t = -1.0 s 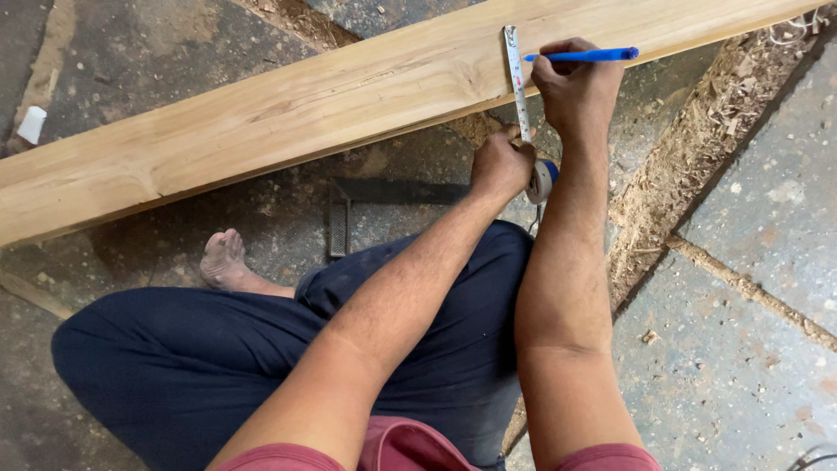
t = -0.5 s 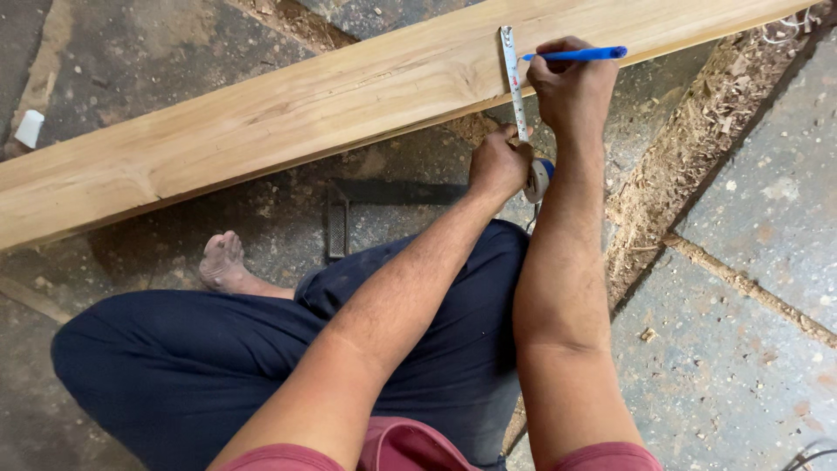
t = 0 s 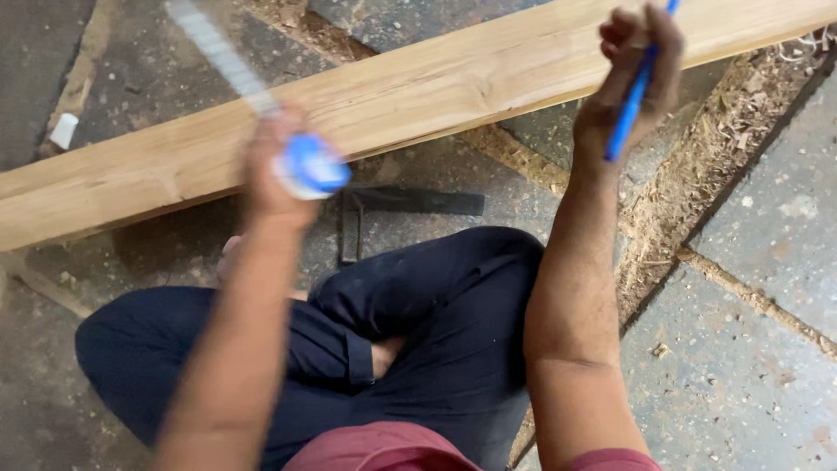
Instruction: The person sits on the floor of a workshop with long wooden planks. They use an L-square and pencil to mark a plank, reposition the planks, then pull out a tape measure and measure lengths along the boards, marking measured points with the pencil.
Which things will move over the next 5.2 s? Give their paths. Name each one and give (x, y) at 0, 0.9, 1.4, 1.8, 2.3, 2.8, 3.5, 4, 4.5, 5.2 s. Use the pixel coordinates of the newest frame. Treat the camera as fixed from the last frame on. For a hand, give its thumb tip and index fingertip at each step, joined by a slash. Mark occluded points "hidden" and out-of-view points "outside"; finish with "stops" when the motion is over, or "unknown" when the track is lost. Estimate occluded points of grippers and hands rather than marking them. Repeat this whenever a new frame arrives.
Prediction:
stack of long wooden planks: (353, 107) (393, 76) (202, 165) (174, 147) stops
blue and white tape measure: (307, 165) (317, 74) (263, 175) (196, 300) (212, 230) (239, 155) (262, 142) stops
blue pen: (638, 86) (486, 66) (281, 171) (276, 243) (533, 116) (598, 54) (467, 94) (455, 94) (511, 65) (486, 63)
left hand: (277, 124)/(296, 116) (328, 99)/(315, 68) (160, 224)/(119, 165) (245, 295)/(176, 173) (246, 214)/(244, 173) (230, 158)/(226, 154) (234, 156)/(225, 152) (236, 153)/(227, 151) (230, 156)/(223, 153) (223, 164)/(216, 157)
right hand: (633, 37)/(632, 14) (464, 111)/(471, 26) (301, 179)/(273, 135) (234, 239)/(241, 237) (483, 101)/(487, 96) (595, 30)/(596, 19) (416, 100)/(420, 96) (418, 101)/(421, 94) (456, 55)/(454, 51) (449, 92)/(454, 87)

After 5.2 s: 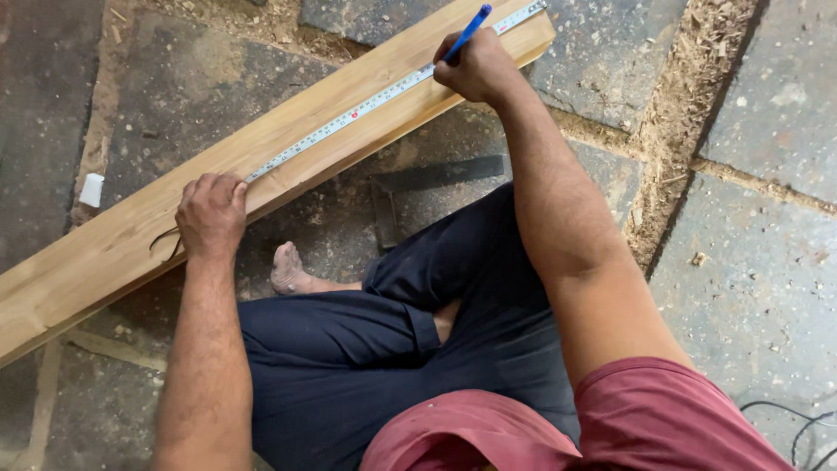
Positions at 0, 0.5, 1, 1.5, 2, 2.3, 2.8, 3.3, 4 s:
blue pen: (467, 34) (461, 32) (542, 8) (527, 7) (580, 3) (575, 5) (571, 3) (469, 45) (469, 46)
right hand: (439, 69)/(442, 64) (439, 66)/(443, 63) (503, 38)/(506, 30) (493, 40)/(496, 33) (535, 12)/(537, 6) (529, 18)/(530, 10) (527, 12)/(529, 8) (433, 75)/(436, 68) (433, 75)/(435, 68)

